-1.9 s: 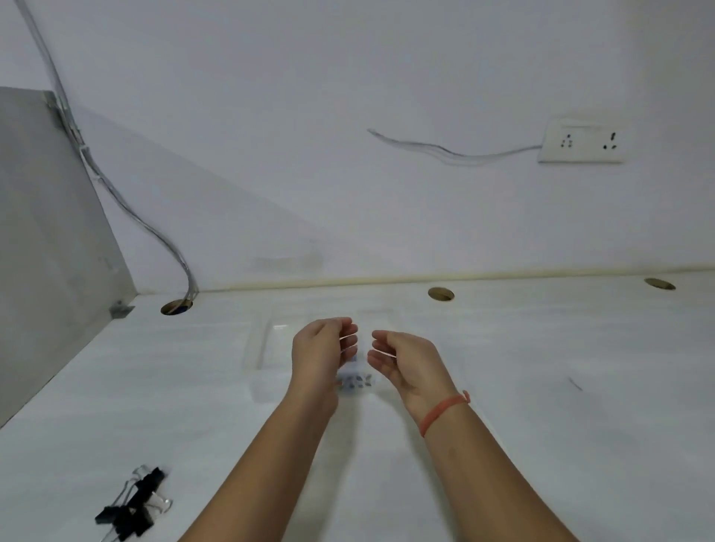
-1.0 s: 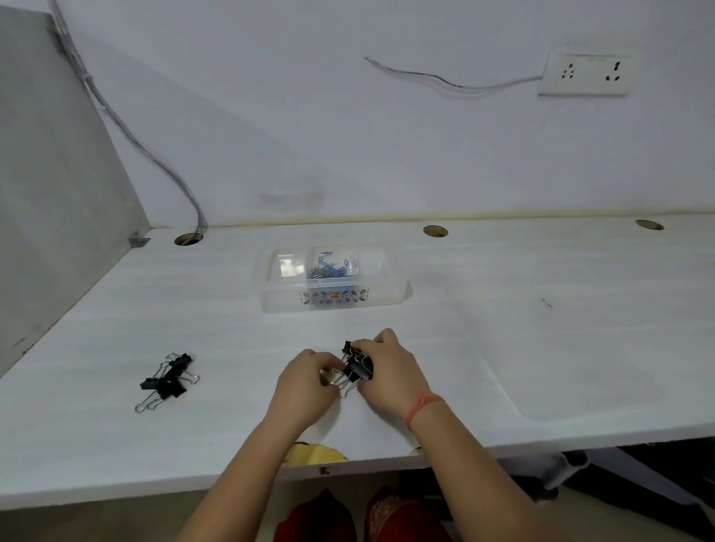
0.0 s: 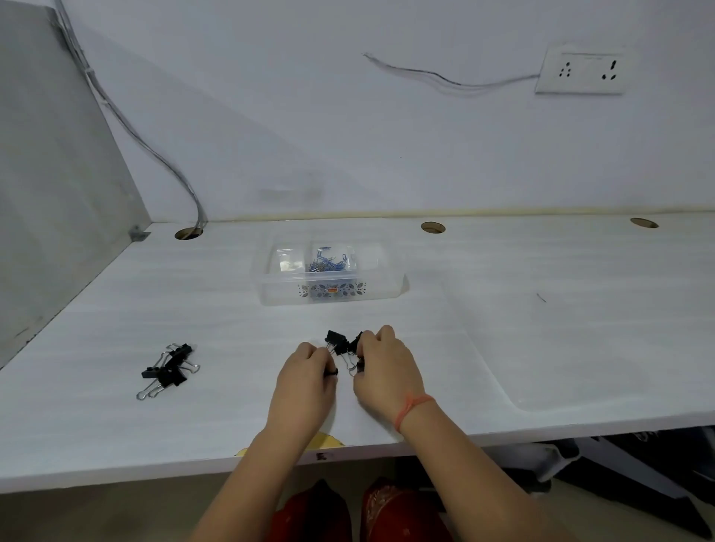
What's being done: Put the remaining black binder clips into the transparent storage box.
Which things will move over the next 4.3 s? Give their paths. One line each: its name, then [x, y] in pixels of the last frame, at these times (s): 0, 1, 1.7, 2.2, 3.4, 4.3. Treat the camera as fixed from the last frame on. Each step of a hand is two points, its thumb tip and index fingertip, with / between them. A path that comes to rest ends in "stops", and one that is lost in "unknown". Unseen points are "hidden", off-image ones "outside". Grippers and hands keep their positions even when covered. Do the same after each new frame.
bunch of black binder clips: [344, 351] [358, 347] [357, 341] [359, 345] [387, 348] [391, 344]
left hand: [328, 374]/[331, 370] [319, 325]/[324, 339] [304, 325]/[319, 321] [351, 353]/[342, 331] [362, 356]/[355, 351] [351, 353]/[334, 353]
right hand: [366, 367]/[362, 348] [399, 317]/[392, 315] [400, 309]/[388, 315] [376, 338]/[377, 343] [407, 311]/[402, 337] [391, 337]/[387, 343]

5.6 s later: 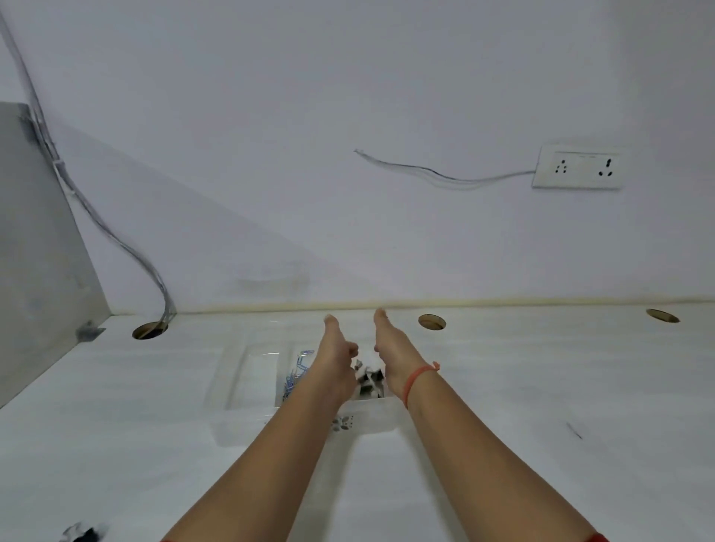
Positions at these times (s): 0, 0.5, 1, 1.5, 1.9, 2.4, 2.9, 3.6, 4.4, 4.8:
bunch of black binder clips: [83, 534] [83, 534] [83, 534] outside outside outside outside [397, 510] [362, 373] [368, 371]
left hand: [331, 316]/[362, 349] [327, 410]/[340, 409] outside outside outside outside/[265, 515] outside/[255, 527] outside [332, 351]/[342, 359] [351, 330]/[364, 347]
right hand: [379, 309]/[375, 331] [373, 425]/[366, 411] outside/[111, 521] outside [350, 540]/outside outside outside [396, 511]/[382, 515] [388, 348]/[384, 351] [375, 336]/[368, 346]

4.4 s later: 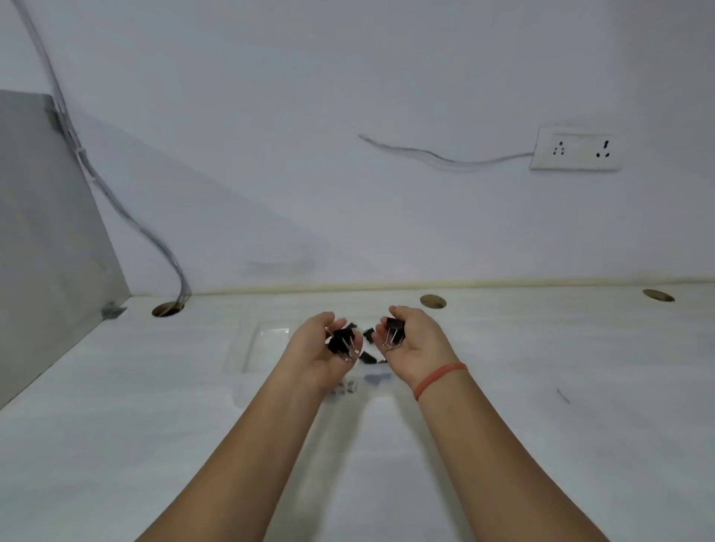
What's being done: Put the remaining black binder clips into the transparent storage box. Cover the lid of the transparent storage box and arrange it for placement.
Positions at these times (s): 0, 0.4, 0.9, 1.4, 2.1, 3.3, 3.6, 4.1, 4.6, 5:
bunch of black binder clips: [370, 352] [370, 352] [370, 352] [370, 352] [370, 352] [370, 352] [384, 389] [425, 456] stops
bunch of black binder clips: [366, 336] [372, 339] [372, 339] [372, 339] [372, 339] [372, 339] [388, 381] [426, 441] [421, 446] [421, 446]
transparent plastic lid: [570, 443] [570, 443] [570, 443] [563, 443] [462, 455] [323, 327] [330, 369] [357, 423] [351, 431] [352, 431]
transparent storage box: [322, 360] [322, 360] [322, 360] [322, 360] [322, 360] [322, 360] [328, 399] [356, 464] [350, 469] [350, 469]
left hand: [338, 313]/[348, 320] [356, 299]/[368, 315] [428, 382]/[443, 385] [442, 467]/[455, 465] [373, 447]/[359, 427] [234, 353]/[242, 331] [216, 414]/[233, 379] [217, 427]/[216, 443] [218, 418]/[219, 441] [243, 383]/[245, 405]
right hand: [389, 311]/[385, 312] [378, 304]/[371, 314] [488, 472]/[521, 423] [516, 532]/[537, 492] [677, 371]/[623, 387] [389, 342]/[401, 332] [409, 392]/[419, 383] [477, 420]/[463, 432] [465, 414]/[459, 429] [449, 377]/[445, 395]

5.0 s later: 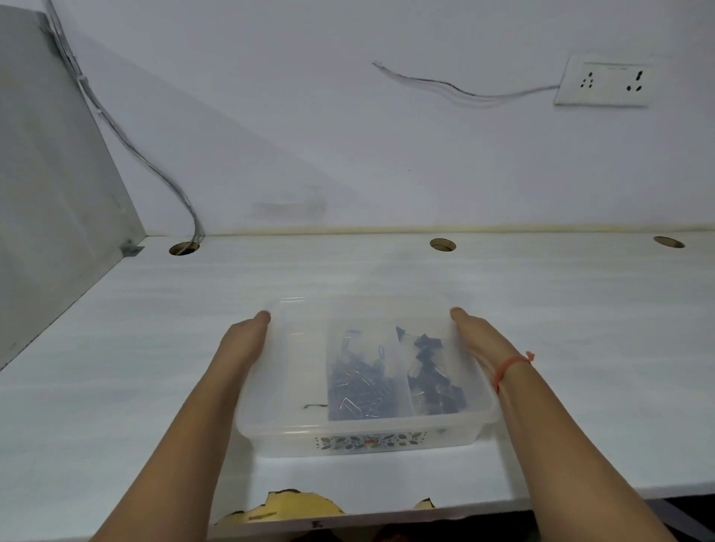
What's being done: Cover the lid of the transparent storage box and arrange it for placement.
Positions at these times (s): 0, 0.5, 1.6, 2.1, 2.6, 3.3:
bunch of black binder clips: [431, 378] [431, 378] [403, 307] [387, 263] [385, 256] [385, 253]
bunch of black binder clips: [430, 369] [430, 369] [405, 301] [389, 259] [388, 251] [388, 249]
transparent plastic lid: [364, 361] [366, 360] [352, 293] [344, 252] [343, 246] [344, 243]
transparent storage box: [364, 388] [364, 388] [352, 316] [344, 271] [343, 264] [345, 260]
left hand: [264, 313]/[267, 333] [244, 352]/[251, 391] [310, 356]/[267, 304] [306, 301]/[276, 260] [306, 293]/[278, 254] [302, 293]/[278, 257]
right hand: [459, 311]/[454, 329] [479, 341]/[470, 373] [394, 349]/[420, 314] [381, 299]/[400, 275] [382, 291]/[397, 267] [385, 289]/[399, 270]

